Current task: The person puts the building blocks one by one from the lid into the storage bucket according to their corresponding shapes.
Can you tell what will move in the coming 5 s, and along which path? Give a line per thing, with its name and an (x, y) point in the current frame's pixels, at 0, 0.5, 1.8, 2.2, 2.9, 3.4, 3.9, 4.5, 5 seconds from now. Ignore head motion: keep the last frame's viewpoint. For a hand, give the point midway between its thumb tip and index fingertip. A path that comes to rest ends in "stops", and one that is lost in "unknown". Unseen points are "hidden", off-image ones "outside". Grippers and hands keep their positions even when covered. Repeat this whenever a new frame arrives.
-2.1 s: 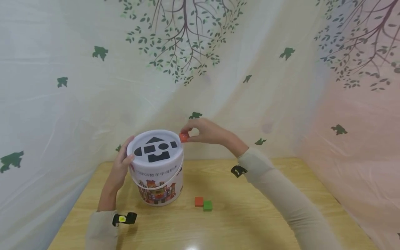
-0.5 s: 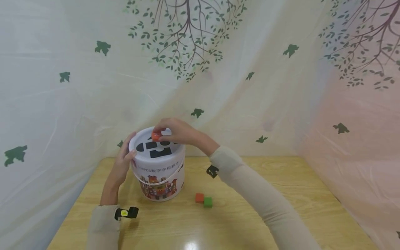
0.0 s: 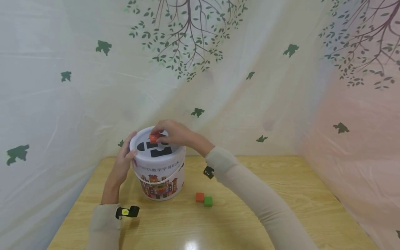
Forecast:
right hand: (154, 138) (152, 141) (158, 141) (168, 142) (190, 144) (198, 168) (201, 187) (203, 200) (202, 200)

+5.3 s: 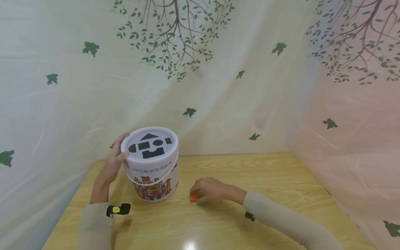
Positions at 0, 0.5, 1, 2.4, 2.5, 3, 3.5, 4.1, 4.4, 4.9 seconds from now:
orange rectangular block: (194, 197) (193, 197) (192, 197) (192, 193) (193, 192) (195, 181) (197, 174) (199, 161) (198, 157) (193, 145)
right hand: (194, 199) (191, 199) (189, 199) (190, 193) (190, 193) (194, 182) (196, 175) (199, 162) (198, 157) (192, 146)

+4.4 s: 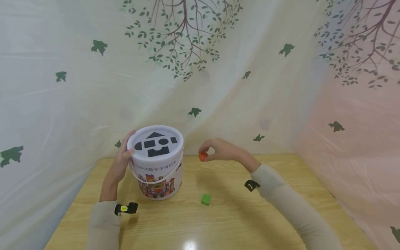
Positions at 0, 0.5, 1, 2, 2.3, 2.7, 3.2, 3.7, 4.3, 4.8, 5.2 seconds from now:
orange rectangular block: (203, 156) (198, 145) (185, 138) (156, 137) (153, 138) (150, 141) (149, 141) hidden hidden hidden hidden
right hand: (203, 157) (198, 146) (184, 139) (154, 138) (151, 139) (149, 142) (147, 143) (146, 142) (150, 141) (158, 142) (176, 140)

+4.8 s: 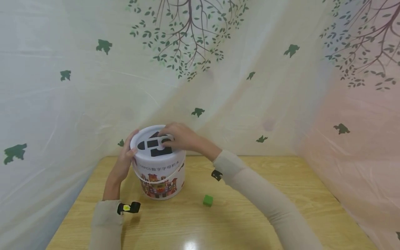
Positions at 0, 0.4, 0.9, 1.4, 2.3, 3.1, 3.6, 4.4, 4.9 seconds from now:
right hand: (161, 141) (179, 140) (197, 159) (204, 182) (207, 199) (204, 203) (205, 201) (207, 198) (209, 196)

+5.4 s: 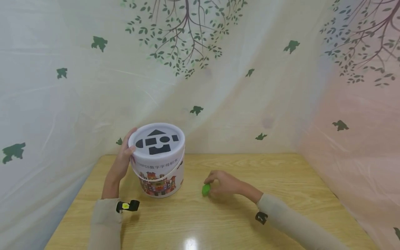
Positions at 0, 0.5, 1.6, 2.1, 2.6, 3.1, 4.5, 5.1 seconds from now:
green cube block: (206, 190) (212, 182) (212, 149) (206, 137) (194, 130) (181, 131) (175, 136) (174, 136)
right hand: (208, 189) (213, 181) (212, 148) (207, 136) (195, 129) (182, 130) (175, 135) (173, 136)

